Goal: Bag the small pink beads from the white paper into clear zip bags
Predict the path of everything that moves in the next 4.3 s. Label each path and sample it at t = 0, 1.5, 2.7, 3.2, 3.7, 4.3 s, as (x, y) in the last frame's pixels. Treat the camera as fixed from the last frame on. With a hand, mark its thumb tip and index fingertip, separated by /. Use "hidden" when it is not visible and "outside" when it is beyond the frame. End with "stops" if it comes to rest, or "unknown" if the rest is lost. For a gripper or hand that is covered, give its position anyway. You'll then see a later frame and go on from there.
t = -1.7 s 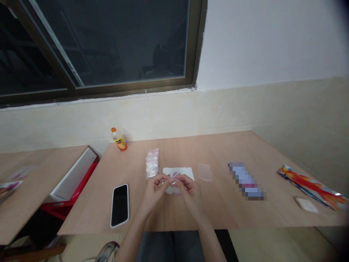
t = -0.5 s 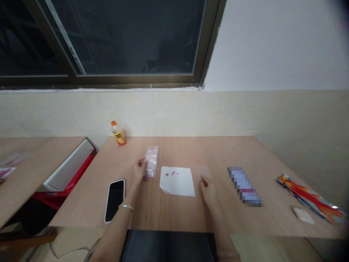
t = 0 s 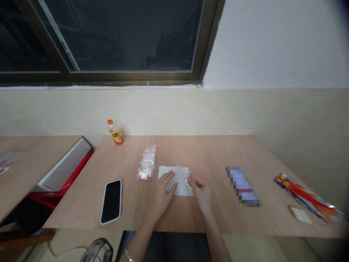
clear zip bag: (184, 179) (169, 182) (163, 180) stops
left hand: (176, 184)/(176, 175) (166, 188)/(168, 171) (165, 187)/(161, 171) (167, 186)/(163, 171) (161, 188)/(159, 171) (165, 186)/(161, 172)
right hand: (189, 178)/(188, 176) (172, 187)/(167, 174) (176, 172)/(176, 173) (168, 175)/(167, 172) (172, 172)/(170, 171) (167, 176)/(166, 174)

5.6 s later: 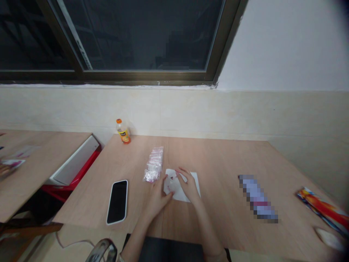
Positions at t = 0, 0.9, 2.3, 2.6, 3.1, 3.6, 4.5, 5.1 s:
clear zip bag: (170, 186) (169, 186) (169, 186) (169, 186) (170, 186) (176, 193) (180, 193) (165, 195)
left hand: (171, 192)/(168, 176) (170, 191)/(167, 175) (169, 191)/(165, 175) (169, 191)/(165, 176) (171, 191)/(168, 176) (174, 187)/(171, 182) (178, 184)/(182, 189) (165, 184)/(169, 189)
right hand: (177, 174)/(174, 170) (173, 177)/(172, 175) (174, 177)/(172, 172) (175, 179)/(173, 178) (174, 181)/(173, 179) (180, 181)/(178, 181) (185, 183)/(184, 186) (169, 184)/(164, 188)

